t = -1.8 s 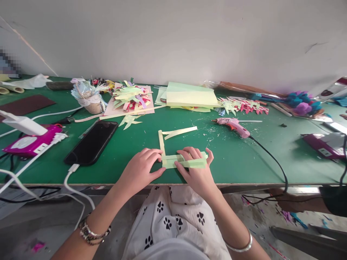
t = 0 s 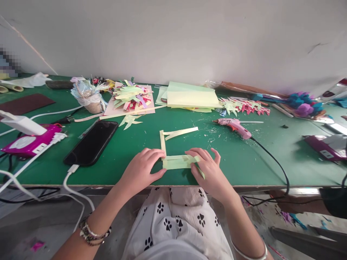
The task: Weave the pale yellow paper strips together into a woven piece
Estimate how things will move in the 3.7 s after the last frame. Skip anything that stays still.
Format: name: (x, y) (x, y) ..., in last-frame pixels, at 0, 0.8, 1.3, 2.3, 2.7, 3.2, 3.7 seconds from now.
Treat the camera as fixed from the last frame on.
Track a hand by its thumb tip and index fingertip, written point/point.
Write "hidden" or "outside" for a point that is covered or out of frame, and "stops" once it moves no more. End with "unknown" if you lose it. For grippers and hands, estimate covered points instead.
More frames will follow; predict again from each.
pale yellow-green paper strip: (185, 162) (184, 161) (182, 160) (183, 160) (179, 161) (177, 164) (177, 164)
left hand: (164, 168)/(165, 160) (162, 167)/(161, 167) (162, 168)/(161, 167) (163, 168)/(166, 159) (163, 167)/(166, 158) (123, 139)/(116, 125) (113, 135)/(101, 122)
right hand: (194, 163)/(184, 156) (190, 158)/(188, 159) (187, 155)/(188, 160) (191, 156)/(186, 154) (179, 161)/(172, 157) (178, 164)/(170, 162) (178, 164)/(170, 162)

